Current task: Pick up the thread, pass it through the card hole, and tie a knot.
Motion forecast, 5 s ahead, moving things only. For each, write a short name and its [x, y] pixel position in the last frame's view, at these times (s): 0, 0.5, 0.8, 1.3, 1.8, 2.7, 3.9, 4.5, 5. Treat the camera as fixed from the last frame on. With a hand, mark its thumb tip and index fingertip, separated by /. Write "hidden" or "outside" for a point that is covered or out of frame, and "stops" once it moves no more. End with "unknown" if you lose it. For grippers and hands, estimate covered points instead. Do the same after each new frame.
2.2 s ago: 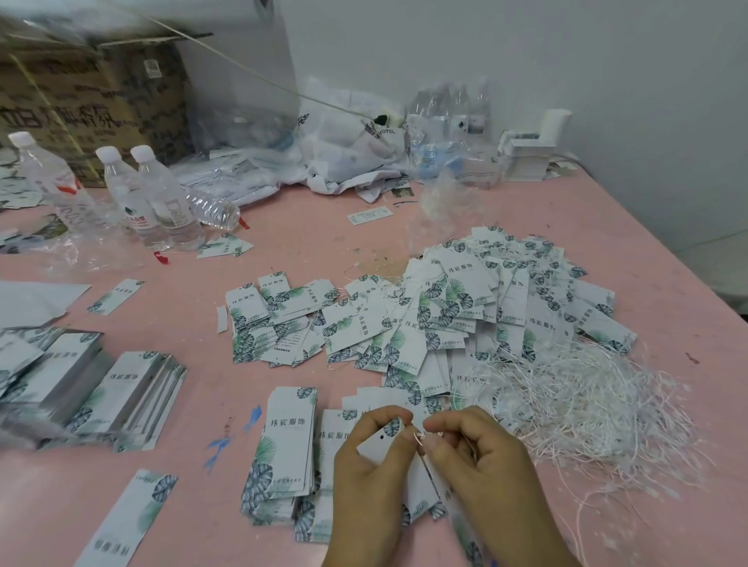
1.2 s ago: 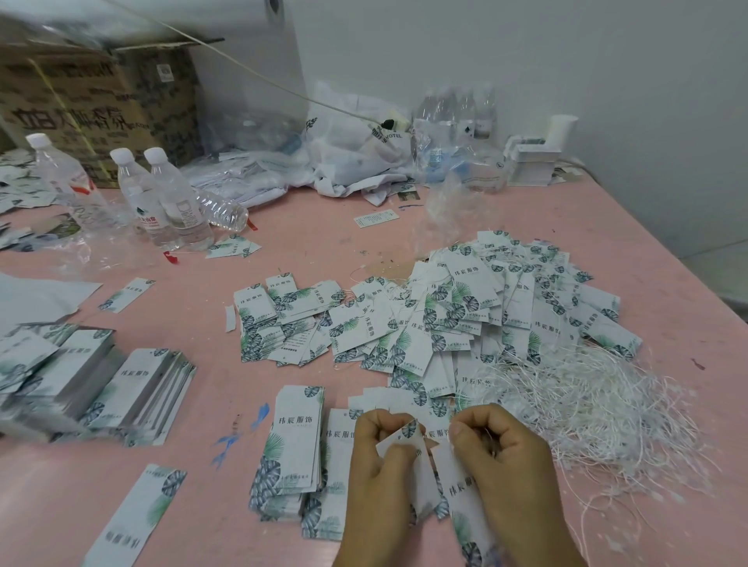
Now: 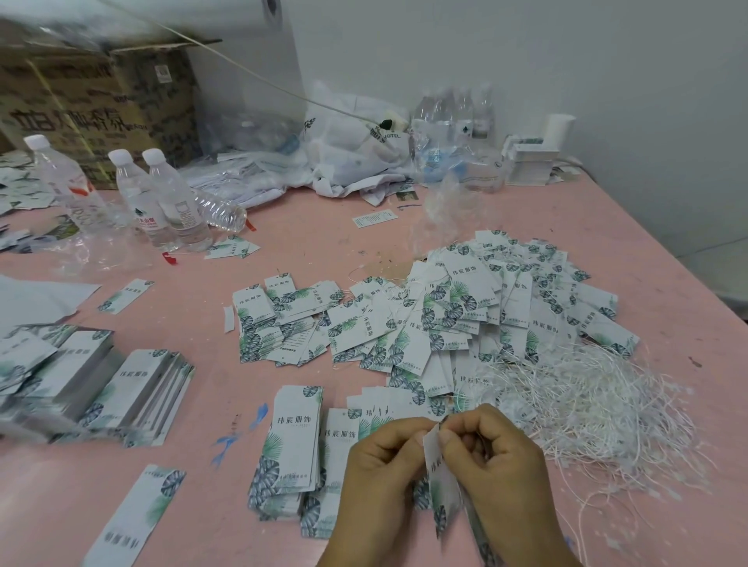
leaf-print paper hang tag pair: [442, 482] [433, 468] [427, 461] [423, 453] [420, 479] [453, 509] [442, 511] [441, 510] [448, 515]
white tag thread: [438, 427] [436, 415] [427, 411] [432, 402] [427, 438] [434, 436] stops
left hand: [451, 442]/[441, 430] [390, 412]/[402, 428] [366, 406]/[378, 409] [361, 403]/[368, 402] [365, 401]/[375, 412] [436, 441]/[427, 422] [432, 442]/[428, 447] [432, 437]/[426, 443] [440, 444]/[433, 450]
right hand: [436, 438]/[438, 437] [487, 411]/[470, 403] [490, 412]/[477, 401] [513, 419]/[489, 390] [491, 439]/[458, 417] [438, 424]/[439, 415] [425, 435]/[430, 427] [435, 440]/[427, 431] [424, 451]/[429, 442]

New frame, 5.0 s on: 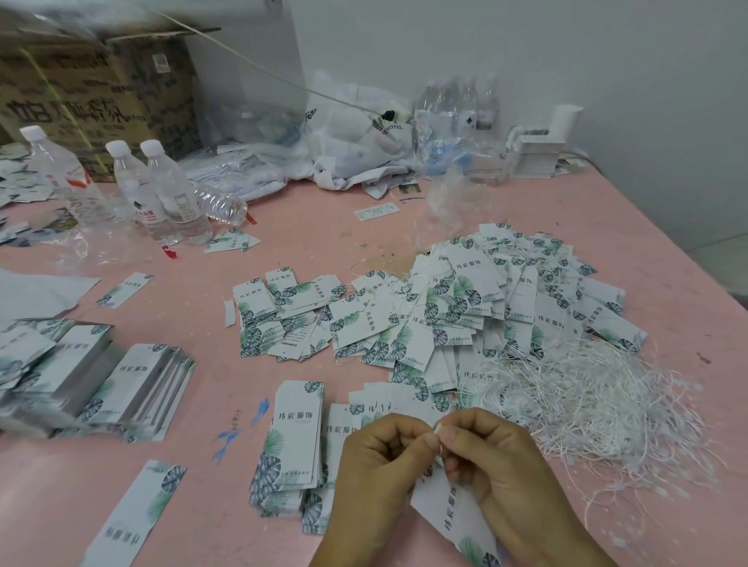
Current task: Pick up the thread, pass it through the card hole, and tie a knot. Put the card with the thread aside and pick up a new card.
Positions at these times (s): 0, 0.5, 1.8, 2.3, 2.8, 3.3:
leaf-print paper hang tag pair: [453, 514] [446, 500] [470, 436] [492, 286] [507, 318] [507, 318]
white tag thread: [437, 430] [415, 427] [444, 414] hidden hidden hidden
left hand: [444, 441]/[437, 447] [418, 433]/[411, 434] [438, 440]/[442, 432] [432, 446]/[443, 440] [394, 432]/[395, 414] [407, 438]/[407, 428]
right hand: [428, 449]/[433, 439] [426, 463]/[420, 423] [459, 412]/[444, 404] [505, 270]/[506, 274] [431, 405]/[421, 394] [432, 458]/[414, 418]

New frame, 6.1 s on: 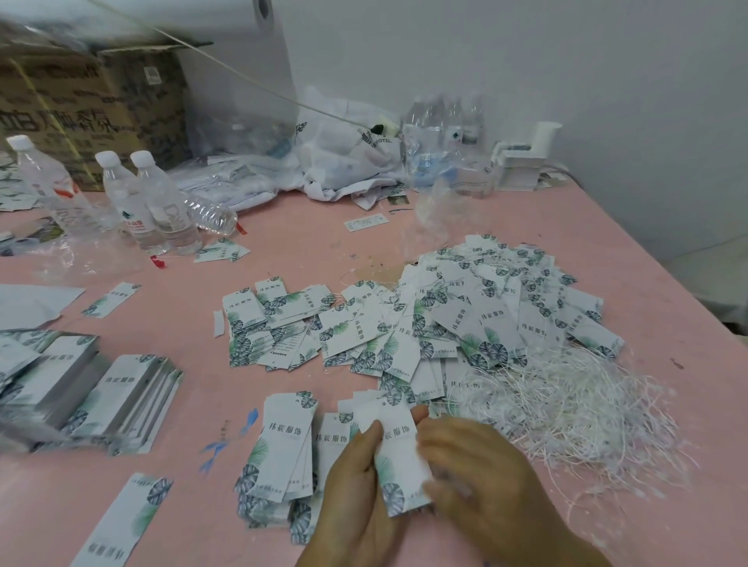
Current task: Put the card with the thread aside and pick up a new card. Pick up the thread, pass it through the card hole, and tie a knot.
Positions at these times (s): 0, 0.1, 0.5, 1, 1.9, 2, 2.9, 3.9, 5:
leaf-print paper hang tag pair: hidden hidden [398, 458] [402, 480] [407, 503] [408, 503] [391, 477] [415, 475] [413, 473]
white tag thread: hidden hidden [480, 443] [522, 396] [428, 445] [427, 445] [428, 427] [435, 431] [436, 441]

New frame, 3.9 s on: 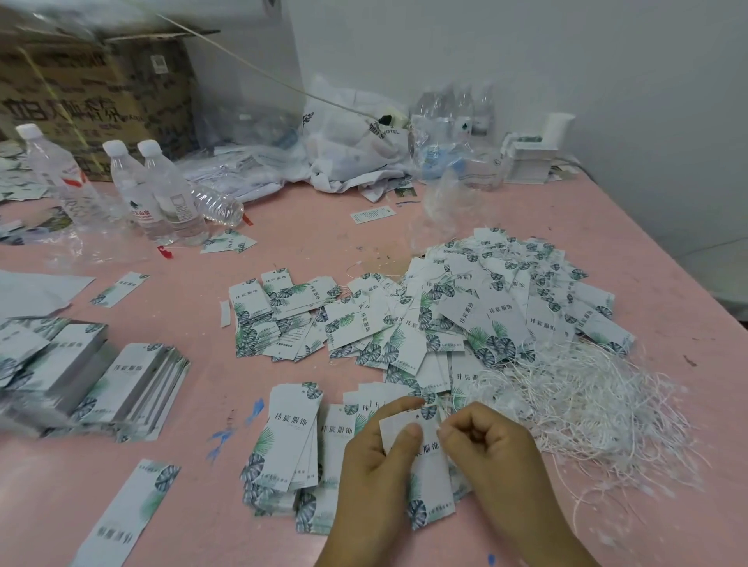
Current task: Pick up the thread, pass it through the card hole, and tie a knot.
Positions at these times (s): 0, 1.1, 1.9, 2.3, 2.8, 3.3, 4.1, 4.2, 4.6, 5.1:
leaf-print paper hang tag pair: [421, 468] [418, 465] [418, 464] [418, 464] [415, 467] [422, 474] [429, 479] [429, 479] [438, 469] [430, 465]
white tag thread: [441, 424] [442, 434] [443, 439] [450, 417] [428, 430] [426, 429] [433, 429] [433, 429] [441, 414] [439, 411]
left hand: [425, 431]/[423, 405] [446, 446]/[427, 415] [445, 439]/[427, 414] [417, 416]/[399, 396] [431, 429]/[418, 402] [407, 421]/[422, 420] [438, 437]/[433, 431] [438, 433]/[432, 431] [414, 418]/[410, 426] [406, 410]/[401, 418]
right hand: [435, 430]/[437, 440] [435, 443]/[447, 458] [440, 445]/[442, 461] [481, 422]/[465, 405] [429, 440]/[427, 425] [427, 436]/[428, 436] [430, 437]/[434, 439] [429, 439]/[433, 442] [463, 415]/[452, 411] [461, 418]/[446, 409]

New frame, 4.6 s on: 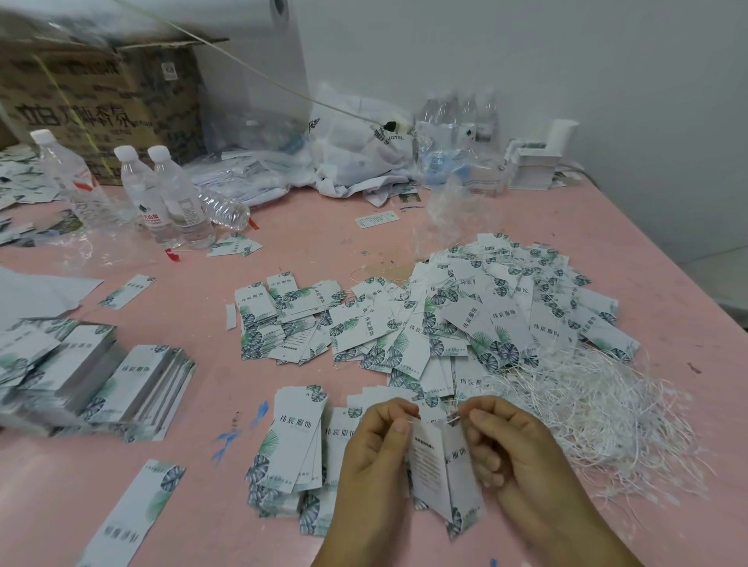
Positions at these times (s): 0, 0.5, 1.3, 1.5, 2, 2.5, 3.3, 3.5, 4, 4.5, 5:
leaf-print paper hang tag pair: [442, 474] [433, 469] [429, 480] [429, 461] [433, 473] [460, 497] [470, 485] [465, 486] [462, 497] stops
white tag thread: [444, 419] [443, 415] [451, 431] [434, 416] [442, 428] [438, 434] [473, 417] [469, 460] [444, 445] [439, 438] [440, 440]
left hand: [418, 422]/[414, 430] [409, 414]/[404, 422] [400, 418]/[399, 426] [378, 408]/[385, 412] [369, 404]/[375, 413] [422, 432]/[418, 427] [425, 439]/[423, 425] [428, 444]/[427, 429] [435, 451]/[442, 439] [436, 448]/[441, 442] [435, 447]/[442, 445]
right hand: [466, 420]/[455, 416] [464, 422]/[450, 413] [474, 431]/[469, 426] [484, 435]/[478, 425] [500, 405]/[487, 387] [443, 437]/[441, 422] [498, 398]/[495, 393] [477, 419]/[472, 410] [444, 438]/[440, 423] [440, 443]/[433, 434] [441, 444]/[434, 434]

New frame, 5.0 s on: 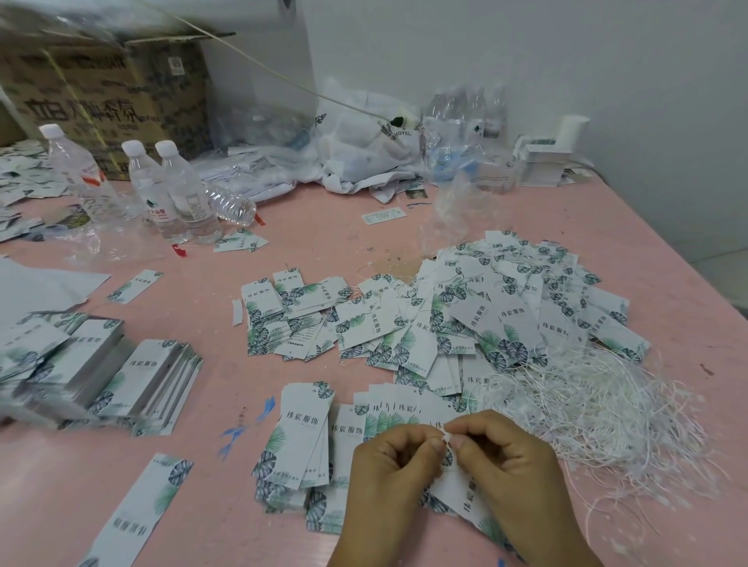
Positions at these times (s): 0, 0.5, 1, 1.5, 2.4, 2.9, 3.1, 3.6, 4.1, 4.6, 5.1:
leaf-print paper hang tag pair: [467, 497] [466, 498] [466, 496] [462, 498] [464, 498] [466, 499] [466, 499] [448, 474] [466, 448] [459, 457] [484, 299]
white tag thread: [448, 438] [442, 437] [446, 435] [442, 436] [444, 437] [444, 438] [444, 438] [406, 433] [441, 430] [433, 434] hidden
left hand: [443, 446]/[450, 443] [439, 443]/[448, 447] [439, 442]/[446, 441] [443, 446]/[448, 439] [444, 444]/[451, 442] [448, 448]/[450, 445] [447, 444]/[449, 446] [418, 435]/[409, 428] [453, 445]/[452, 444] [452, 442]/[456, 438] [443, 452]/[464, 442]
right hand: [448, 443]/[443, 433] [443, 447]/[437, 432] [448, 443]/[450, 436] [439, 446]/[435, 433] [443, 441]/[440, 431] [444, 443]/[440, 434] [447, 445]/[440, 436] [423, 485]/[416, 421] [463, 439]/[446, 413] [452, 447]/[432, 432] [488, 277]/[496, 295]

